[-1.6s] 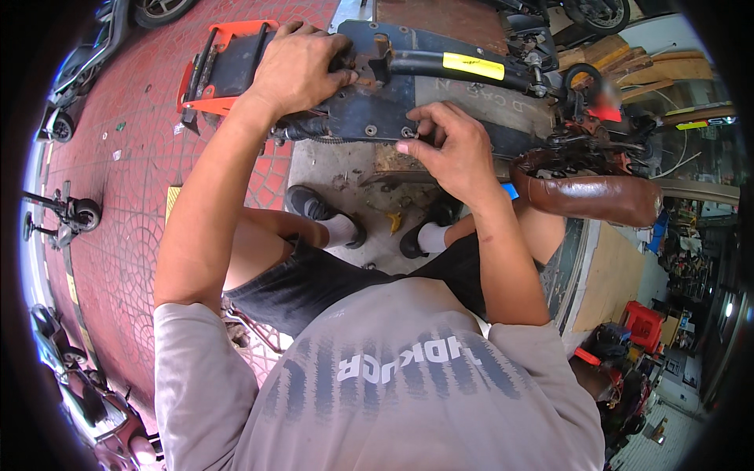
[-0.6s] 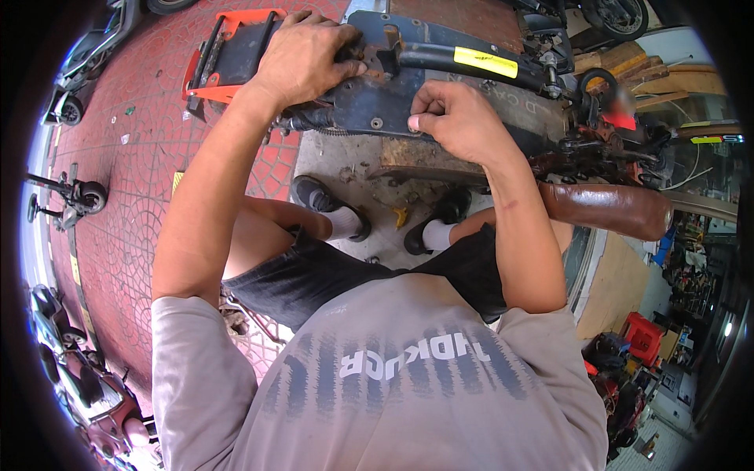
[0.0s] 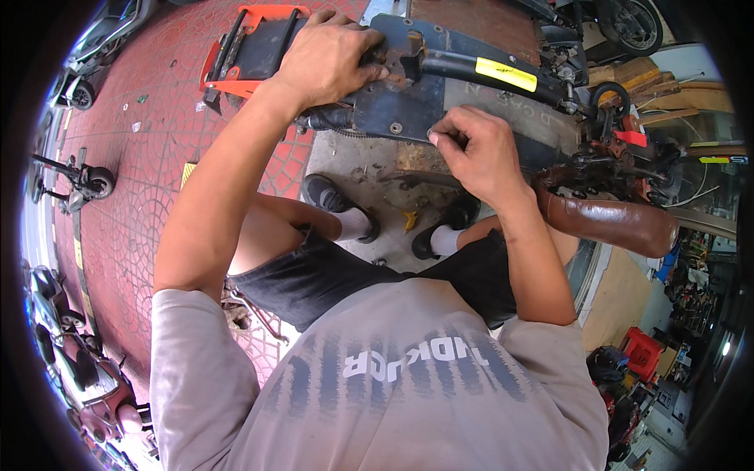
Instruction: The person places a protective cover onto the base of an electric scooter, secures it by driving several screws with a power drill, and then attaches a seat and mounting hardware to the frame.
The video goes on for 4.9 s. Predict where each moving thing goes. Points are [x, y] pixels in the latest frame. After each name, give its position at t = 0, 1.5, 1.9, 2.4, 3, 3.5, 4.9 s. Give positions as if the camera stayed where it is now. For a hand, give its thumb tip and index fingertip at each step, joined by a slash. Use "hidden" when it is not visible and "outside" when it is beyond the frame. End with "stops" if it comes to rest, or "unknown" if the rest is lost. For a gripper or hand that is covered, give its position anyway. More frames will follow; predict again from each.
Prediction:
blue cordless impact driver: hidden hidden [532, 318] [649, 355] [513, 156] [498, 99] [501, 104]
left hand: [378, 69]/[374, 36] [472, 118]/[467, 82] [490, 122]/[486, 79] [379, 91]/[398, 78] [373, 103]/[385, 83] [377, 102]/[387, 83] [379, 111]/[394, 97]
right hand: [439, 136]/[445, 131] [453, 302]/[446, 305] [525, 313]/[523, 312] [605, 364]/[636, 304] [487, 194]/[494, 173] [502, 149]/[518, 147] [498, 155]/[509, 152]

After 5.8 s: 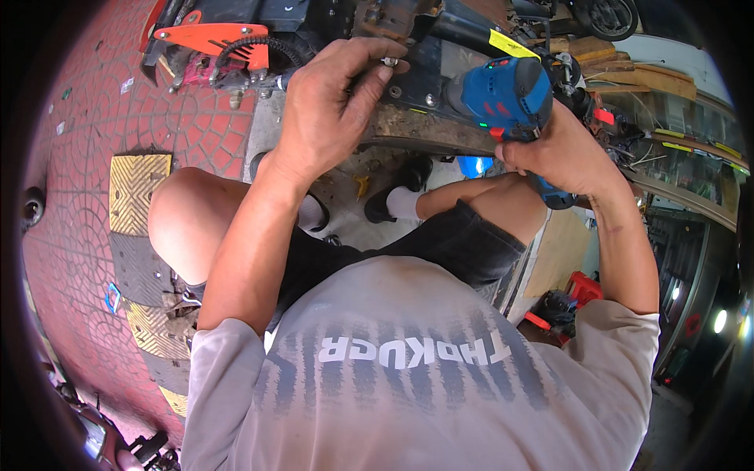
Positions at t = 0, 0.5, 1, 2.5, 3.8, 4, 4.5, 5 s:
blue cordless impact driver: [504, 97] [502, 95] [507, 72] [457, 71] [479, 200] [466, 205] [458, 195] [436, 190]
silver screw: [390, 61] [404, 85] [403, 86] [386, 94] hidden hidden hidden hidden
left hand: [385, 70]/[395, 52] [395, 91]/[407, 74] [394, 93]/[405, 75] [385, 102]/[400, 74] [470, 62]/[483, 39] [459, 60]/[479, 41] [470, 46]/[485, 46] [472, 44]/[464, 41]
right hand: [503, 153]/[492, 121] [502, 148]/[499, 125] [498, 141]/[488, 109] [480, 115]/[486, 94] [464, 224]/[470, 190] [457, 230]/[466, 189] [454, 223]/[455, 189] [422, 216]/[425, 187]

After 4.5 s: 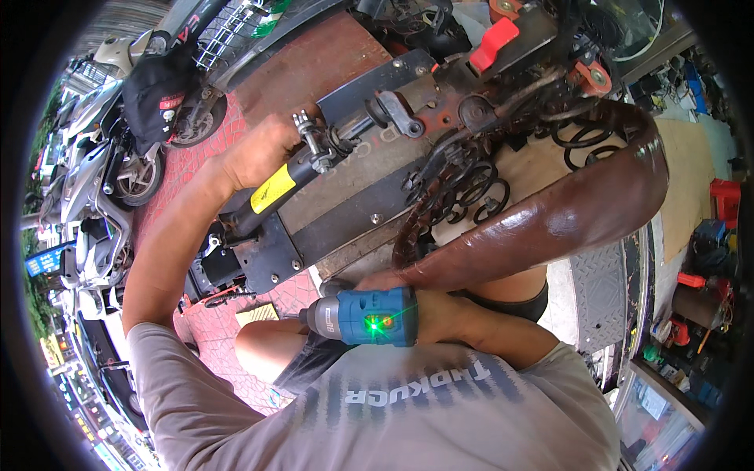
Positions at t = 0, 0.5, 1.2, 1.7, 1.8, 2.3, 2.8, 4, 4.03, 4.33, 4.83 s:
blue cordless impact driver: [368, 317] [391, 294] [389, 293] [384, 297] [383, 298] [380, 307] [357, 282] [241, 223] [216, 211] [195, 133] [238, 118]
silver screw: hidden hidden hidden [215, 133] [221, 126] [248, 197] [285, 270] [228, 216] [214, 202] [214, 173] [233, 166]
left hand: [311, 159]/[324, 139] [324, 140]/[324, 139] [270, 136]/[270, 130] [195, 134]/[206, 134] [211, 123]/[223, 135] [283, 141]/[277, 147] [247, 285]/[262, 280] [206, 239]/[214, 229] [197, 228]/[204, 218] [225, 167]/[235, 157] [247, 159]/[257, 146]
right hand: [372, 343]/[354, 318] [388, 323]/[377, 299] [382, 320]/[374, 300] [383, 322]/[378, 306] [381, 321]/[375, 305] [380, 331]/[370, 310] [341, 316]/[345, 308] [269, 272]/[255, 229] [249, 261]/[234, 213] [237, 153]/[250, 137] [275, 129]/[280, 118]

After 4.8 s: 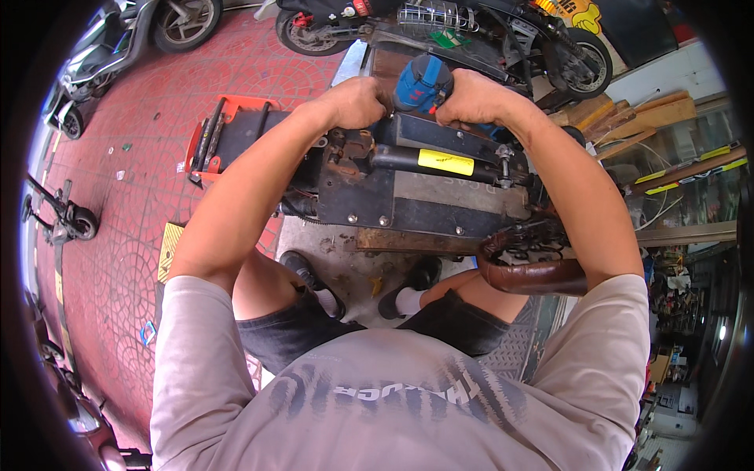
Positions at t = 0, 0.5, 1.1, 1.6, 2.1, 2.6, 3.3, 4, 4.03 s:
blue cordless impact driver: [424, 86] [408, 78] [423, 78] [420, 81] [423, 81] [421, 76] [395, 48] [386, 65] [386, 65]
silver screw: hidden hidden hidden hidden hidden [165, 154] [290, 107] [318, 110] [319, 111]
left hand: [377, 110]/[384, 109] [386, 170]/[352, 150] [388, 149]/[364, 159] [390, 146]/[365, 158] [373, 135]/[370, 143] [156, 137]/[159, 127] [286, 94]/[313, 99] [309, 107]/[323, 112] [308, 107]/[323, 111]
right hand: [443, 122]/[449, 118] [442, 105]/[452, 100] [446, 113]/[446, 109] [451, 115]/[449, 108] [449, 115]/[447, 110] [443, 114]/[448, 103] [397, 107]/[394, 93] [394, 119]/[393, 97] [394, 119]/[393, 96]

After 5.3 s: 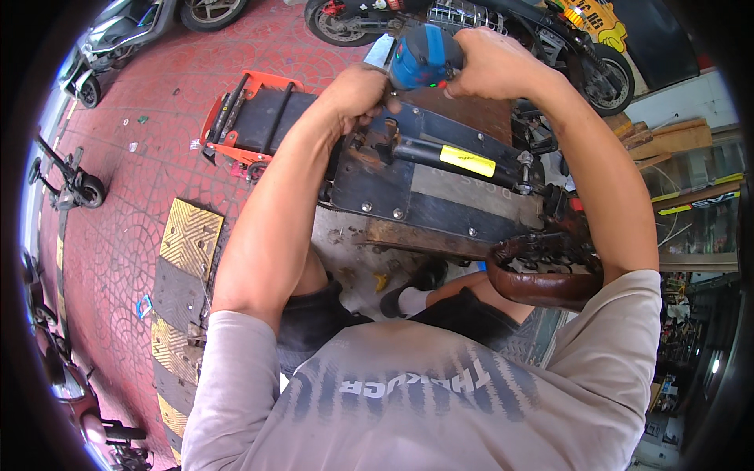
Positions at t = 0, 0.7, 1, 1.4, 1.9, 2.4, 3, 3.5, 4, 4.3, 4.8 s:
blue cordless impact driver: [424, 59] [422, 68] [411, 65] [415, 68] [413, 68] [470, 5] [468, 20] [465, 29] [453, 40] [443, 39] [406, 76]
silver screw: hidden hidden hidden hidden hidden [365, 63] [381, 62] [386, 66] [387, 83] [385, 84] [377, 98]
left hand: [384, 92]/[392, 100] [384, 93]/[379, 100] [379, 87]/[375, 98] [380, 92]/[387, 96] [385, 97]/[390, 98] [358, 46]/[375, 36] [376, 69]/[393, 58] [381, 73]/[391, 56] [380, 86]/[393, 72] [372, 88]/[375, 80] [359, 102]/[366, 100]
right hand: [456, 91]/[467, 67] [439, 104]/[452, 98] [443, 99]/[451, 93] [443, 98]/[453, 95] [445, 90]/[448, 68] [461, 49]/[462, 44] [459, 74]/[455, 54] [464, 81]/[458, 62] [469, 85]/[461, 54] [463, 86]/[455, 57] [429, 110]/[435, 89]

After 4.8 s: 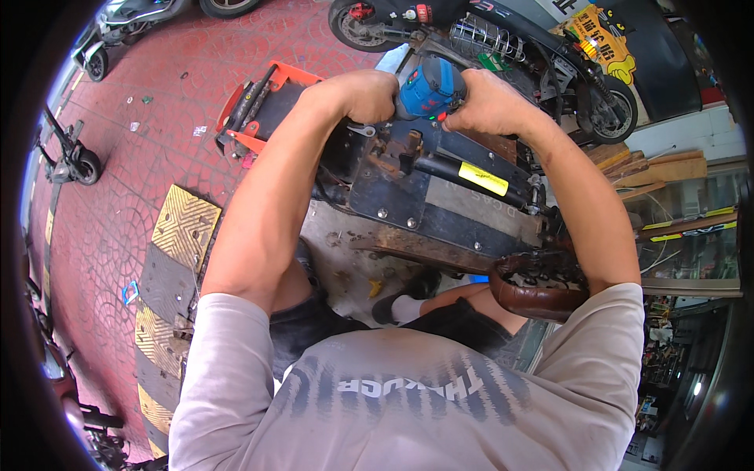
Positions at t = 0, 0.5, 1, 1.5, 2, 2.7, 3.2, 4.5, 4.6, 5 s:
blue cordless impact driver: [430, 89] [425, 96] [412, 90] [411, 93] [409, 96] [493, 46] [486, 57] [408, 137] [405, 142] [400, 139]
silver screw: [402, 107] [393, 119] [385, 129] hidden hidden hidden hidden hidden hidden hidden
silver screw: hidden hidden hidden hidden hidden [366, 70] [382, 74] [372, 171] stops
left hand: [381, 108]/[387, 107] [380, 113]/[385, 104] [345, 47]/[353, 48] [380, 73]/[377, 73] [358, 60]/[374, 59] [361, 60]/[369, 59] [376, 65]/[396, 72] [359, 175]/[375, 171] [359, 181]/[374, 176] [355, 175]/[366, 172]
right hand: [450, 125]/[455, 105] [444, 126]/[452, 109] [440, 123]/[440, 100] [439, 123]/[441, 101] [443, 119]/[446, 94] [474, 90]/[476, 75] [467, 105]/[469, 87] [435, 183]/[450, 157] [424, 186]/[445, 160] [420, 181]/[440, 154]

